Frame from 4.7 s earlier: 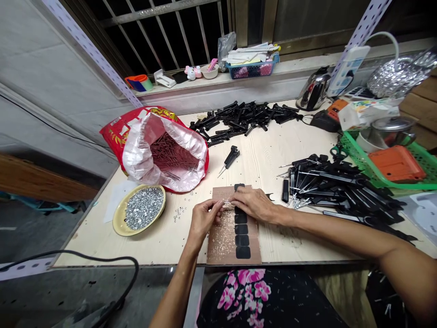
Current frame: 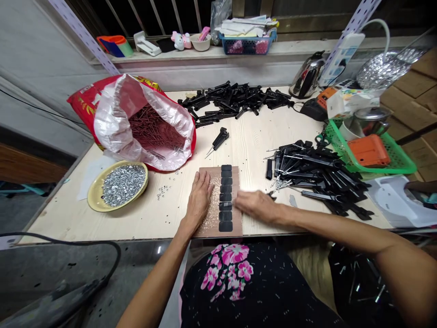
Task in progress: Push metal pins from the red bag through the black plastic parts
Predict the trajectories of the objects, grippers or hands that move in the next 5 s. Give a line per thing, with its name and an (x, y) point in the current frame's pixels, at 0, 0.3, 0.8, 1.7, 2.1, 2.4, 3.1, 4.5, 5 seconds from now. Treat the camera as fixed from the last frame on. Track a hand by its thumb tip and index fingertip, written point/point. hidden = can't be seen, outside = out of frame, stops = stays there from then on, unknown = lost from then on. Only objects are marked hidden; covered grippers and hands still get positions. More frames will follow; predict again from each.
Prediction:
black plastic part with metal pin: (249, 200) (248, 209) (249, 219) (248, 186) (247, 186) (248, 188) (247, 198) hidden hidden
black plastic part with metal pin: (220, 141) (220, 141) (220, 141) (220, 141) (220, 141) (220, 141) (220, 141) (214, 142) (226, 148)
left hand: (213, 186)/(210, 175) (213, 186)/(210, 175) (213, 186)/(212, 174) (213, 186)/(211, 174) (212, 186)/(211, 174) (212, 187)/(211, 174) (213, 186)/(210, 175) (207, 188)/(207, 175) (165, 190)/(167, 184)
right hand: (238, 206)/(239, 210) (238, 217)/(242, 221) (235, 218)/(239, 222) (236, 185)/(238, 188) (236, 193)/(238, 197) (236, 196)/(238, 199) (234, 207)/(240, 210) (218, 143)/(211, 145) (213, 150)/(212, 148)

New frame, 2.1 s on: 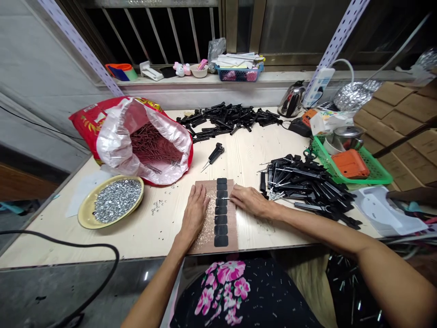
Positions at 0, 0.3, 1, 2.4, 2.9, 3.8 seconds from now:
black plastic part with metal pin: (243, 198) (244, 200) (243, 210) hidden hidden hidden
black plastic part with metal pin: (215, 156) (215, 156) (215, 156) (210, 155) (219, 161) (202, 180)
left hand: (209, 199)/(208, 187) (209, 199)/(208, 187) (210, 199)/(207, 187) (204, 201)/(204, 188) (162, 203)/(164, 197) (175, 188)/(178, 188)
right hand: (232, 205)/(234, 209) (233, 208)/(234, 211) (231, 219)/(236, 222) (215, 157)/(208, 158) (210, 163)/(209, 162) (190, 186)/(184, 185)

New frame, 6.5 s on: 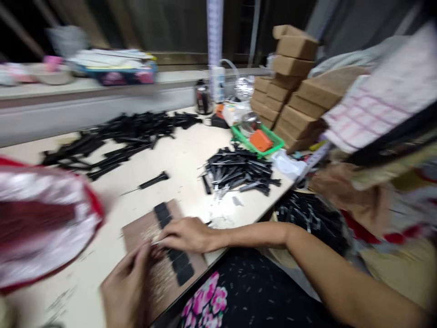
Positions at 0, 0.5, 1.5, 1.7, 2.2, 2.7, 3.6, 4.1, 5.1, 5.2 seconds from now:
black plastic part with metal pin: (183, 232) (173, 231) (172, 233) (173, 231) (173, 233) (175, 231) (182, 205) (190, 237) (193, 224) (198, 244)
right hand: (157, 245)/(158, 242) (148, 253)/(154, 254) (146, 248)/(151, 246) (148, 248)/(153, 247) (149, 248)/(154, 245) (152, 246)/(152, 246) (165, 215)/(170, 216) (168, 231)/(172, 236) (178, 242)/(179, 248) (183, 256)/(185, 258)

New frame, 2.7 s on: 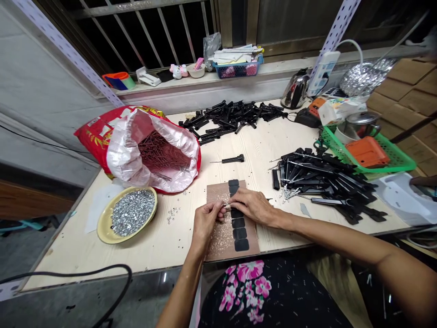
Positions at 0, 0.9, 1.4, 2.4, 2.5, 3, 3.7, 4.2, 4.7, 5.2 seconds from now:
black plastic part with metal pin: (249, 202) (255, 185) (256, 214) (261, 204) (263, 224) (307, 151) hidden hidden hidden hidden
black plastic part with metal pin: (230, 159) (230, 159) (230, 159) (230, 159) (230, 159) (230, 159) (233, 165) (226, 186) (228, 192) (231, 196)
left hand: (223, 201)/(225, 209) (212, 200)/(217, 196) (211, 201)/(219, 203) (211, 200)/(218, 212) (210, 200)/(217, 212) (208, 200)/(212, 197) (172, 213)/(173, 207) (183, 200)/(186, 200) (198, 198)/(201, 197) (201, 199)/(204, 199)
right hand: (231, 204)/(230, 205) (241, 186)/(243, 189) (242, 199)/(241, 205) (248, 213)/(245, 217) (250, 225)/(249, 227) (291, 154)/(293, 156) (221, 164)/(220, 164) (214, 190)/(211, 189) (211, 196)/(212, 195) (214, 198)/(215, 198)

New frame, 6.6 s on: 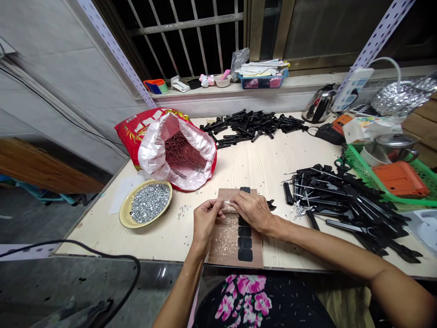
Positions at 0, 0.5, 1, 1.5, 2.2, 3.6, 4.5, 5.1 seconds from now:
black plastic part with metal pin: (250, 204) (250, 204) (254, 202) (264, 204) (264, 208) hidden (269, 204) (271, 213)
left hand: (222, 201)/(223, 204) (226, 200)/(226, 207) (227, 200)/(230, 208) (238, 200)/(241, 202) (241, 202)/(240, 206) (240, 212)/(241, 211) (232, 206)/(233, 198) (231, 206)/(232, 196)
right hand: (233, 203)/(235, 205) (234, 203)/(235, 205) (238, 203)/(240, 205) (248, 203)/(247, 203) (247, 205)/(247, 207) unknown

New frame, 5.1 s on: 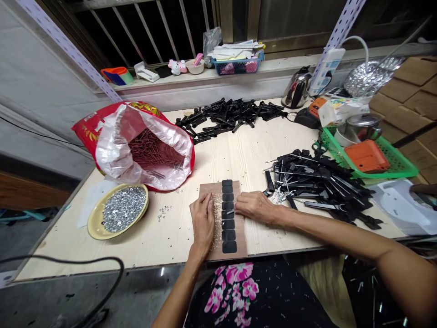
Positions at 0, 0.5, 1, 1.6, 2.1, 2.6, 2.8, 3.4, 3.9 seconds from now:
black plastic part with metal pin: (251, 205) (254, 198) (249, 199) (240, 203) (242, 217) (238, 251) (248, 246) (255, 243) (246, 232)
left hand: (211, 203)/(212, 193) (209, 202)/(212, 195) (157, 238)/(160, 231) (172, 213)/(175, 211) (169, 219)/(171, 214) (164, 269)/(168, 262) (172, 234)/(175, 227) (208, 268)/(217, 263) (167, 263)/(173, 257)
right hand: (236, 204)/(240, 206) (242, 197)/(242, 196) (239, 200)/(239, 198) (233, 206)/(231, 204) (233, 221)/(231, 217) (226, 253)/(224, 249) (234, 246)/(233, 242) (244, 244)/(241, 242) (236, 235)/(233, 235)

